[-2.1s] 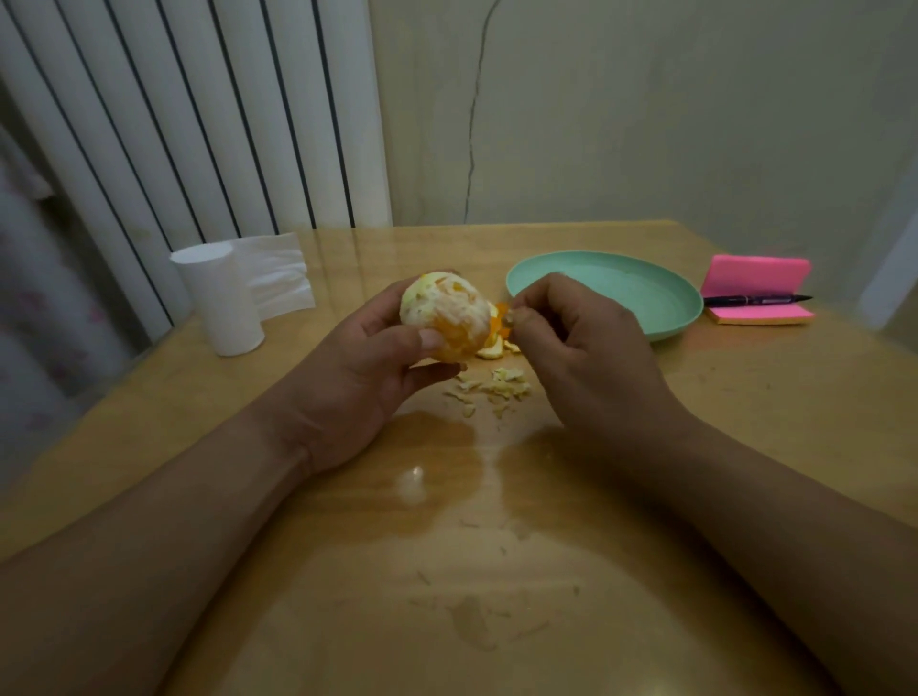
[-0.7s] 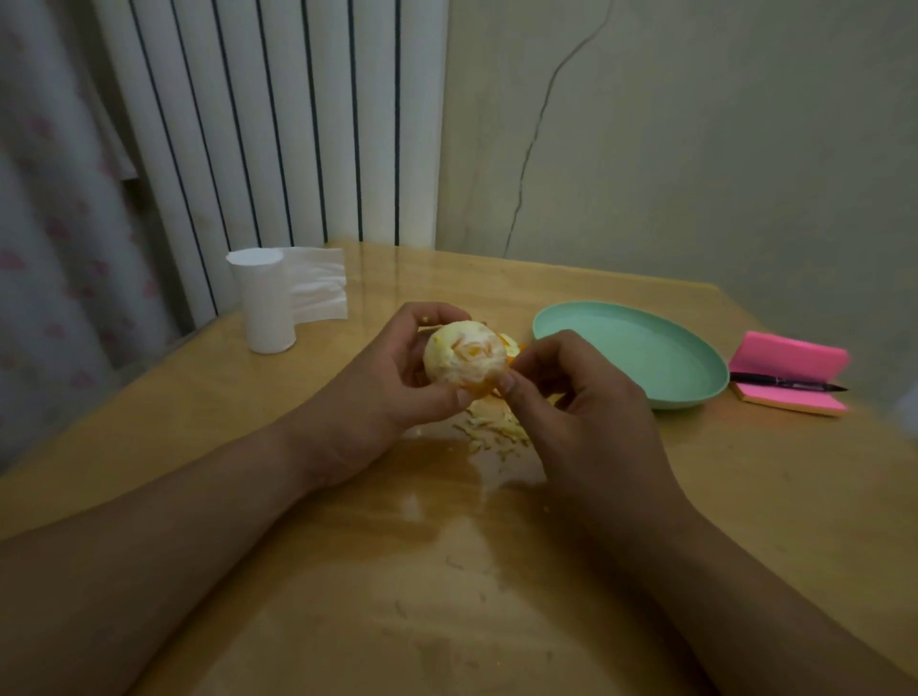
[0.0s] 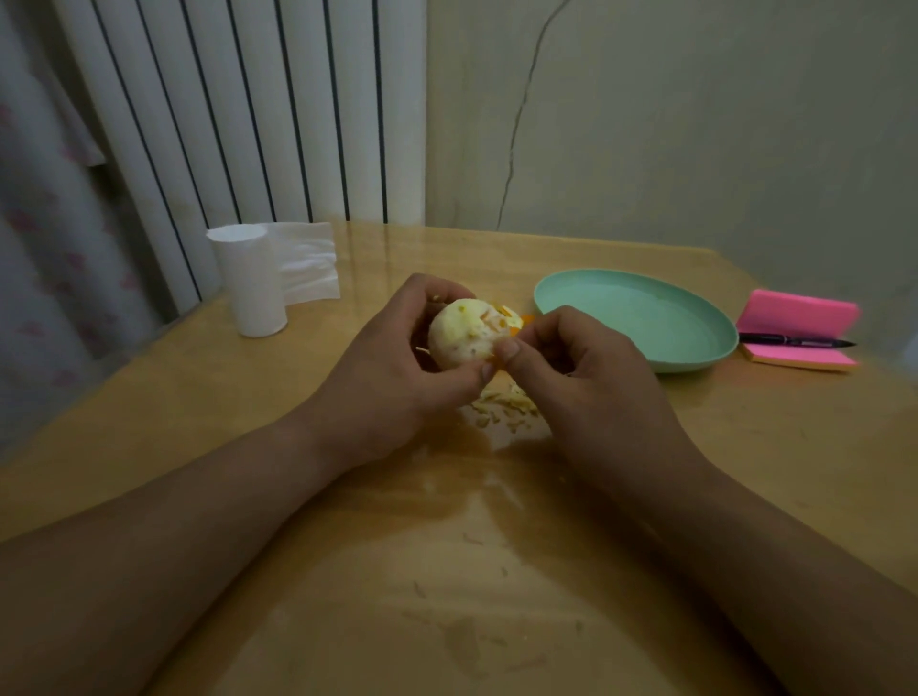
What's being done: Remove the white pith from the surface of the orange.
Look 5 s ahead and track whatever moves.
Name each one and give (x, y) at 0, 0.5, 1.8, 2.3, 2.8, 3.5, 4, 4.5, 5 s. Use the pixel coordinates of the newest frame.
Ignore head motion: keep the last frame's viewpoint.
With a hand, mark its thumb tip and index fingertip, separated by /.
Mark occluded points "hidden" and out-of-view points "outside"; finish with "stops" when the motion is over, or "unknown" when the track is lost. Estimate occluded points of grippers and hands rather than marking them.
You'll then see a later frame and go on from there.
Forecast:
peeled orange: (469, 336) (472, 331) (475, 337) (481, 334) (464, 353) (473, 358) (468, 353) (466, 361) (484, 370)
left hand: (488, 373)/(473, 306) (488, 356)/(472, 301) (500, 367)/(479, 310) (501, 372)/(490, 307) (505, 363)/(493, 333) (502, 379)/(503, 328) (496, 365)/(495, 322) (498, 375)/(491, 342) (509, 393)/(506, 338)
right hand: (504, 342)/(511, 353) (521, 343)/(519, 339) (524, 339)/(530, 332) (526, 339)/(529, 334) (511, 361)/(509, 357) (516, 365)/(522, 360) (517, 358)/(516, 345) (509, 364)/(513, 367) (536, 351)/(540, 351)

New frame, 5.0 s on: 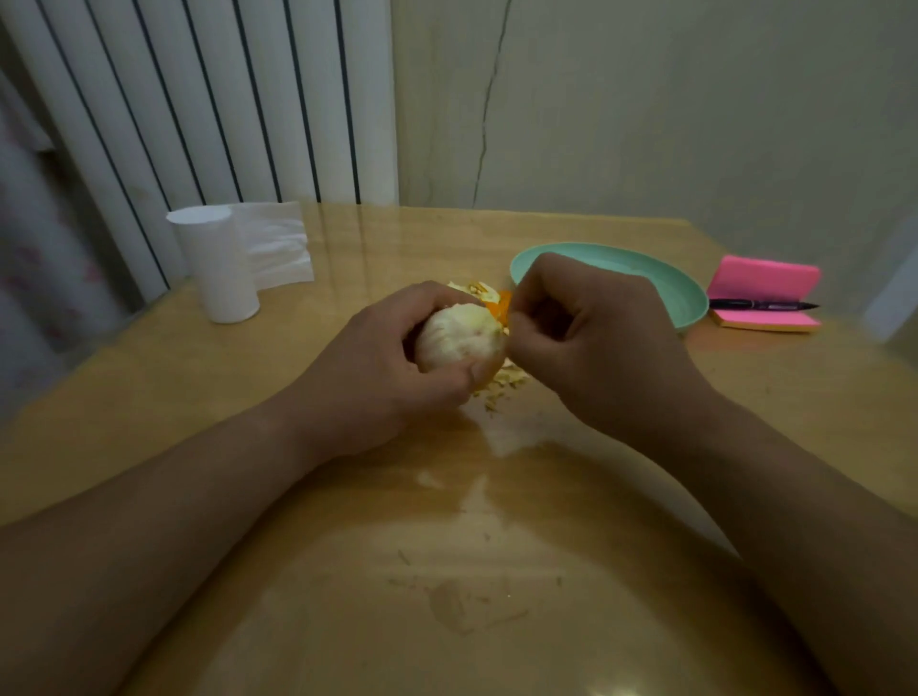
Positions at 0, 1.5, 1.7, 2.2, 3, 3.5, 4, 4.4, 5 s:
peeled orange: (460, 343) (459, 292) (459, 299) (460, 294) (451, 299) (457, 294) (464, 289) (462, 285) (477, 277)
left hand: (486, 364)/(481, 310) (466, 332)/(463, 287) (469, 328)/(465, 287) (477, 340)/(461, 260) (443, 310)/(471, 311) (452, 321)/(464, 290) (463, 335)/(450, 264) (465, 323)/(451, 259) (475, 331)/(457, 244)
right hand: (510, 321)/(514, 322) (497, 302)/(506, 313) (496, 307)/(506, 318) (505, 315)/(507, 325) (518, 314)/(507, 354) (491, 306)/(495, 330) (486, 327)/(471, 350) (486, 322)/(474, 345) (494, 321)/(472, 340)

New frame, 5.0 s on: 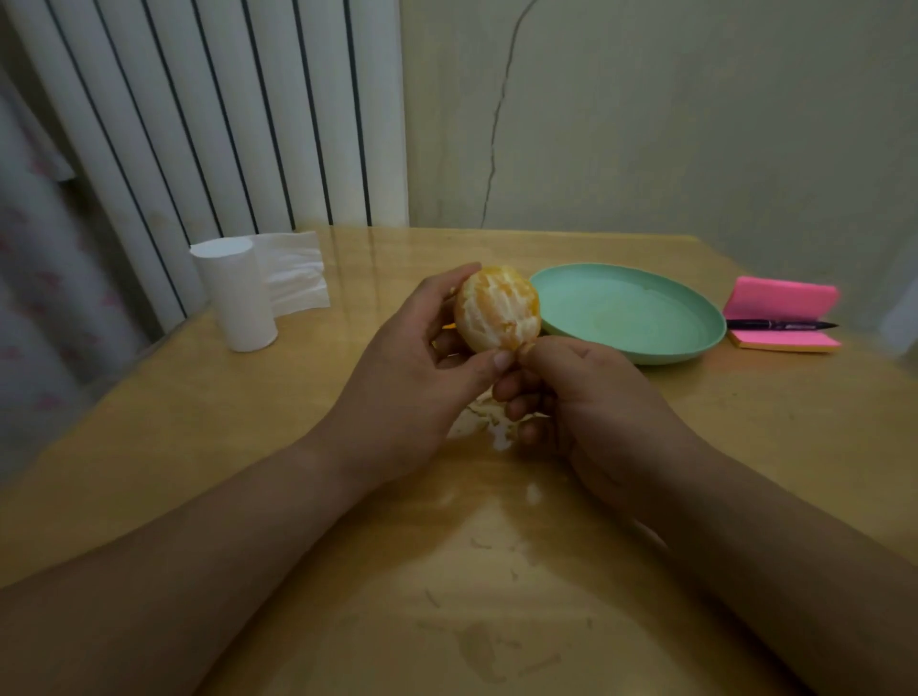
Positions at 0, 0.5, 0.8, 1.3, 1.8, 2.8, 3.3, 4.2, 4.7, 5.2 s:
peeled orange: (496, 309) (485, 303) (480, 316) (476, 329) (452, 348) (477, 340) (460, 338) (474, 328) (461, 337) (471, 337)
left hand: (496, 362)/(476, 275) (493, 343)/(475, 289) (484, 342)/(486, 310) (454, 310)/(484, 325) (456, 327)/(474, 333) (502, 326)/(482, 311) (471, 320)/(471, 317) (491, 317)/(473, 300) (468, 309)/(472, 314) (493, 324)/(477, 291)
right hand: (514, 352)/(492, 372) (518, 357)/(505, 366) (515, 337)/(499, 374) (512, 342)/(504, 376) (482, 369)/(497, 385) (496, 350)/(510, 371) (489, 355)/(491, 364) (506, 341)/(499, 353) (504, 346)/(502, 362) (490, 360)/(496, 384)

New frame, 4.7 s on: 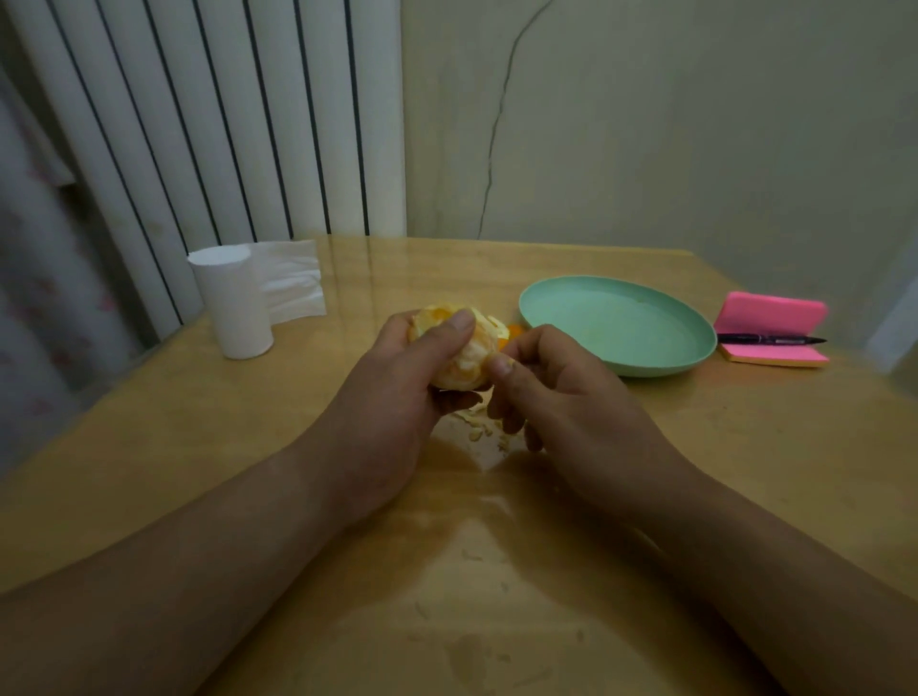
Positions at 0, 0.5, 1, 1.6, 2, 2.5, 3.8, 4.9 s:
peeled orange: (455, 347) (465, 348) (477, 348) (453, 343) (468, 342) (461, 368) (452, 371) (442, 410)
left hand: (462, 320)/(467, 325) (486, 336)/(471, 303) (498, 339)/(483, 306) (454, 318)/(462, 321) (489, 316)/(468, 299) (487, 322)/(487, 334) (482, 345)/(478, 346) (485, 376)/(481, 408)
right hand: (498, 357)/(495, 373) (484, 371)/(489, 394) (499, 360)/(511, 395) (491, 366)/(496, 371) (503, 365)/(509, 361) (494, 377)/(507, 362) (490, 387)/(493, 376) (483, 429)/(489, 436)

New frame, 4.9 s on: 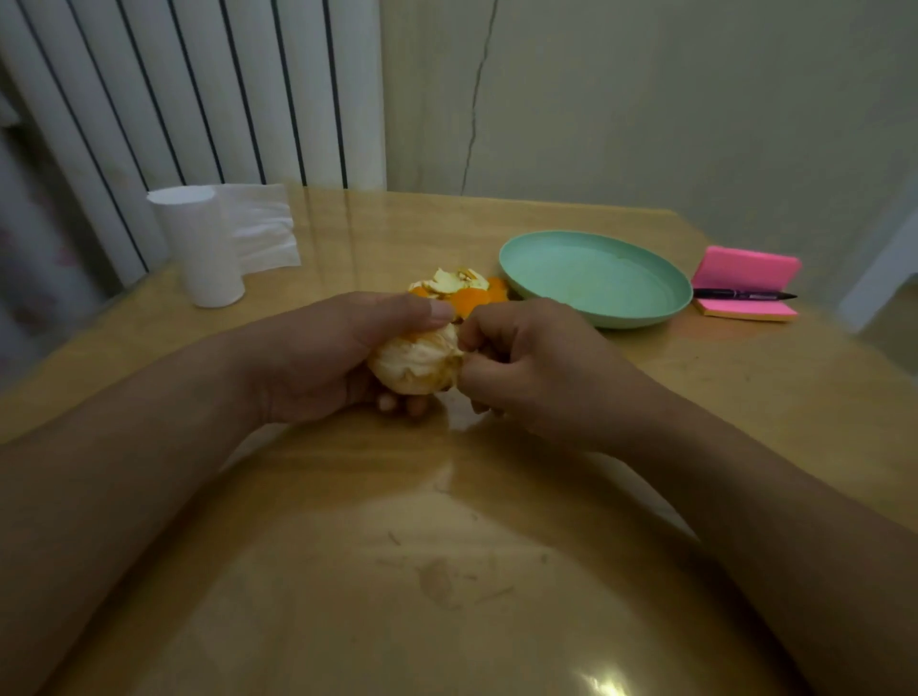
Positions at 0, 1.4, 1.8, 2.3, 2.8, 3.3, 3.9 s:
peeled orange: (416, 353) (436, 299) (429, 292) (407, 281) (428, 290) (434, 291) (408, 278)
left hand: (459, 318)/(456, 352) (446, 265)/(473, 308) (430, 252)/(470, 300) (401, 236)/(441, 280) (452, 263)/(446, 276) (431, 255)/(466, 287) (393, 231)/(443, 271)
right hand: (457, 372)/(462, 378) (474, 316)/(479, 330) (478, 313)/(477, 330) (485, 334)/(476, 319) (459, 318)/(466, 339) (478, 310)/(486, 329) (491, 316)/(496, 335)

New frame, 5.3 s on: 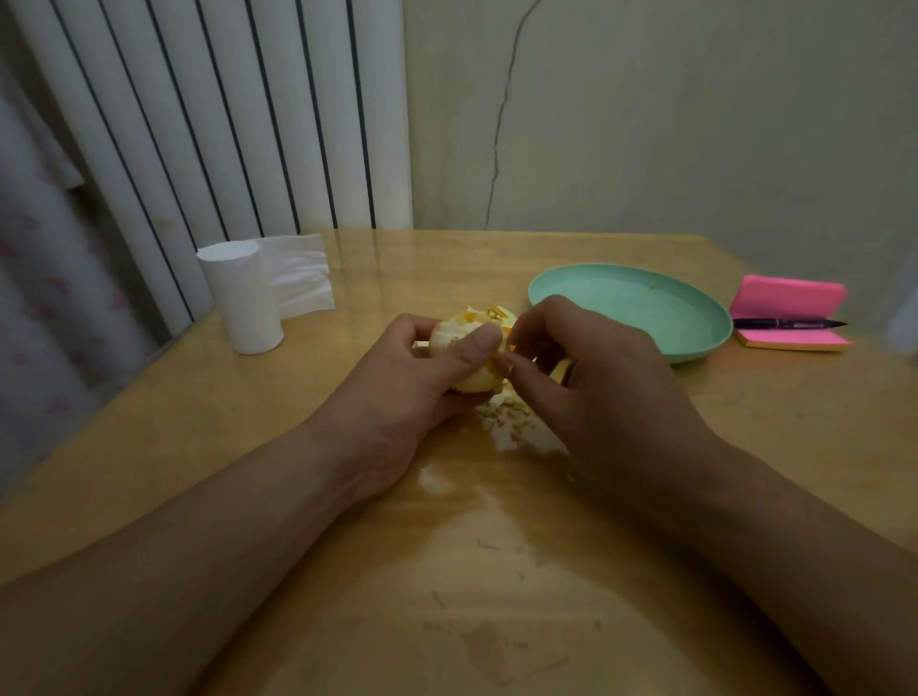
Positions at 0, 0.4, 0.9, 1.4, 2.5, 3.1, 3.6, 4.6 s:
left hand: (493, 330)/(468, 330) (507, 329)/(461, 324) (506, 333)/(470, 330) (500, 339)/(473, 336) (456, 321)/(496, 330) (449, 302)/(485, 327) (471, 328)/(476, 323) (506, 362)/(473, 310)
right hand: (505, 361)/(515, 348) (503, 344)/(519, 344) (506, 342)/(528, 351) (524, 358)/(525, 367) (532, 349)/(535, 356) (522, 377)/(514, 380) (500, 360)/(513, 365) (512, 367)/(527, 383)

